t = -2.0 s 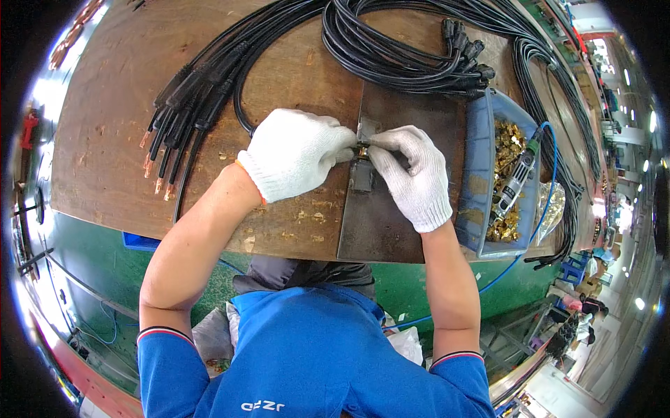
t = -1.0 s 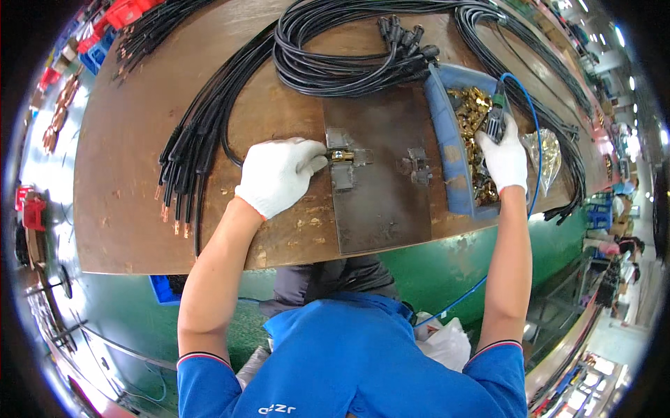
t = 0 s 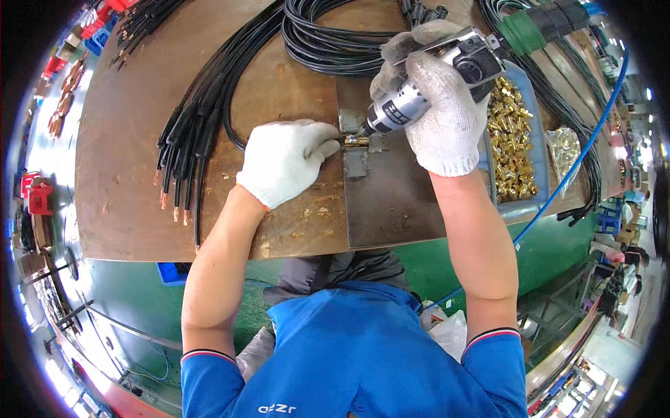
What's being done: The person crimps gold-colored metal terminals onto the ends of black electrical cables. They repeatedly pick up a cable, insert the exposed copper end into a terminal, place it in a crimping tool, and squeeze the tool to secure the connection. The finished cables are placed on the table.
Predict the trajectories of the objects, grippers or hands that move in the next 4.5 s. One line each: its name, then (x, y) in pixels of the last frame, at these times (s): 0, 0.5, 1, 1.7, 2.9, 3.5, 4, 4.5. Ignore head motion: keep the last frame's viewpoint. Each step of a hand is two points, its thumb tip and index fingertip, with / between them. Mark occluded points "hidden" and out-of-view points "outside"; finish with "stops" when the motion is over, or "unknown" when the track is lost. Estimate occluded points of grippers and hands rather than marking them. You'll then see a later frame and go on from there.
silver pneumatic screwdriver: (445, 75) (409, 78) (408, 80) (547, 104) (518, 133) stops
black cable with rubber boot: (229, 127) (230, 128) (229, 129) (230, 126) (248, 127) (258, 109) (264, 119) (267, 133)
brass terminal: (356, 141) (353, 142) (352, 143) (362, 139) (391, 145) (388, 146) (372, 185) (361, 206)
left hand: (334, 147)/(331, 136) (333, 145)/(328, 138) (332, 147)/(331, 137) (335, 148)/(333, 134) (358, 166)/(357, 149) (316, 183)/(311, 137) (305, 192)/(302, 148) (321, 207)/(326, 167)
right hand: (420, 63)/(422, 33) (353, 142)/(346, 96) (336, 109)/(343, 84) (546, 70)/(543, 79) (401, 140)/(388, 137) (398, 140)/(382, 136) (378, 203)/(379, 171) (373, 221)/(370, 197)

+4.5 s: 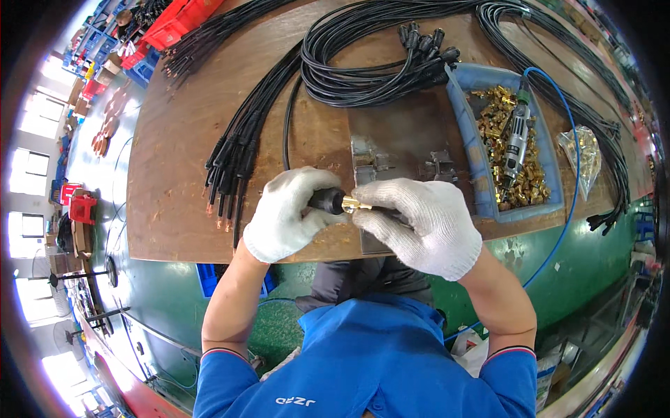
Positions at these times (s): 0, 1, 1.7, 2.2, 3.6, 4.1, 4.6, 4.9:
black cable with rubber boot: (286, 155) (282, 155) (287, 98) (310, 66) (271, 132) (289, 155) (280, 165) (279, 162)
brass terminal: (353, 205) (372, 194) hidden hidden (369, 132) (353, 192) (368, 184) (388, 174)
left hand: (335, 215)/(336, 181) (338, 210)/(351, 180) (319, 109)/(320, 105) (382, 81)/(382, 101) (315, 101)/(339, 122) (308, 153)/(339, 158) (314, 157)/(330, 157) (324, 147)/(334, 152)
right hand: (363, 217)/(360, 198) (378, 200)/(379, 191) (380, 88)/(369, 108) (371, 71)/(355, 86) (408, 100)/(398, 91) (333, 204)/(337, 172) (334, 200)/(342, 169) (350, 180)/(366, 157)

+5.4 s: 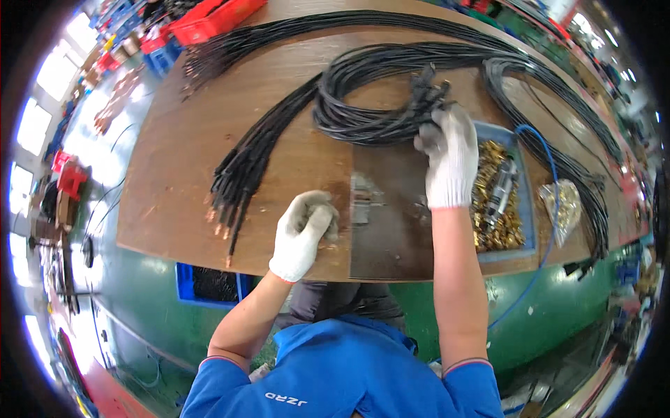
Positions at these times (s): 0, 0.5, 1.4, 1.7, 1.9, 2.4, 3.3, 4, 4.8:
black cable with rubber boot: hidden (251, 191) (290, 166) (280, 162) (284, 164) (279, 167) (281, 165) (280, 166) (275, 169)
brass terminal: hidden hidden hidden hidden hidden hidden (400, 189) (379, 192) (363, 200)
left hand: (327, 207)/(327, 195) (245, 230)/(238, 219) (330, 232)/(343, 213) (317, 217)/(325, 209) (333, 223)/(342, 213) (338, 218)/(355, 206) (336, 203)/(364, 186) (334, 200)/(363, 181) (346, 206)/(347, 197)
right hand: (450, 113)/(448, 109) (367, 215)/(364, 206) (343, 241)/(349, 236) (351, 232)/(364, 228) (352, 230)/(366, 226) (484, 162)/(477, 154) (418, 184)/(408, 177) (396, 185)/(385, 180) (372, 199)/(373, 196)

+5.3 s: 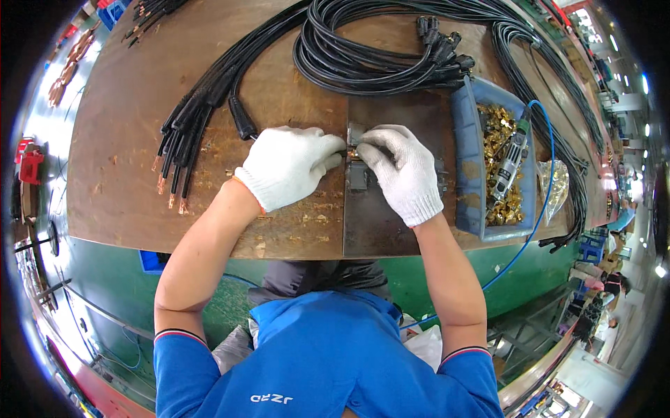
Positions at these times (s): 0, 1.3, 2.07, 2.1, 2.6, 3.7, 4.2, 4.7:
silver pneumatic screwdriver: (510, 165) (520, 155) (496, 130) (481, 128) (438, 110) (452, 126) (510, 170) (512, 164)
black cable with rubber boot: (242, 118) (248, 116) (245, 114) (244, 115) (245, 117) (244, 115) (252, 114) (256, 113)
brass terminal: (353, 154) (365, 154) (359, 151) (359, 151) (361, 153) (358, 151) (378, 156) (381, 151)
left hand: (335, 159)/(336, 148) (343, 155)/(343, 146) (335, 153)/(338, 144) (336, 154)/(338, 145) (336, 154)/(340, 144) (332, 153)/(337, 141) (350, 158)/(354, 147) (359, 157)/(364, 142)
right hand: (361, 150)/(367, 139) (510, 156)/(538, 147) (533, 108)/(525, 85) (508, 98)/(505, 76) (394, 109)/(406, 71) (453, 90)/(458, 73) (514, 129)/(520, 130) (392, 153)/(385, 139)

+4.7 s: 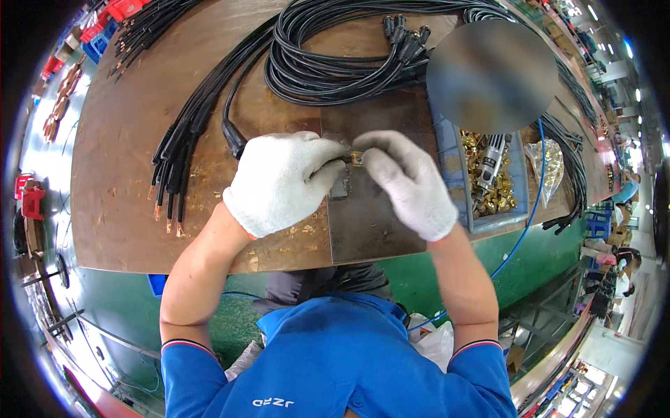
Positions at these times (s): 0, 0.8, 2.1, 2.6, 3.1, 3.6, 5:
black cable with rubber boot: (233, 138) (264, 136) (264, 137) (256, 141) (249, 142) (294, 109) (283, 48)
brass terminal: (356, 158) (404, 130) (347, 199) (350, 186) (350, 178) hidden hidden
left hand: (334, 166)/(338, 151) (258, 155)/(266, 106) (312, 205)/(318, 168) (323, 206)/(327, 168) (318, 194)/(332, 161) (316, 136)/(309, 122) (336, 74)/(348, 76)
right hand: (365, 159)/(360, 146) (419, 114)/(399, 120) (357, 216)/(361, 193) (365, 198)/(364, 185) (363, 186)/(361, 173) (377, 91)/(364, 99) (339, 71)/(325, 71)

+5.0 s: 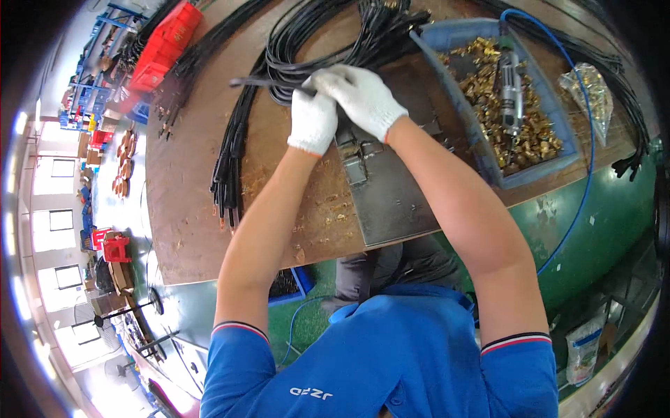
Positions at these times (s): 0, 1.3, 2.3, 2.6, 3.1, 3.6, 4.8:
black cable with rubber boot: (264, 83) (352, 70) hidden hidden hidden hidden hidden
black cable with rubber boot: hidden hidden (260, 164) (274, 167) (256, 172) (256, 172) hidden
left hand: (327, 80)/(340, 77) (290, 185)/(303, 173) (274, 201)/(271, 204) (294, 204)/(290, 210) (301, 209)/(300, 177) (324, 197)/(329, 177) (305, 181)/(306, 171)
right hand: (318, 79)/(318, 81) (366, 121)/(365, 108) (369, 177)/(363, 164) (338, 210)/(345, 193) (317, 208)/(332, 191) (352, 196)/(356, 184) (413, 148)/(414, 146)

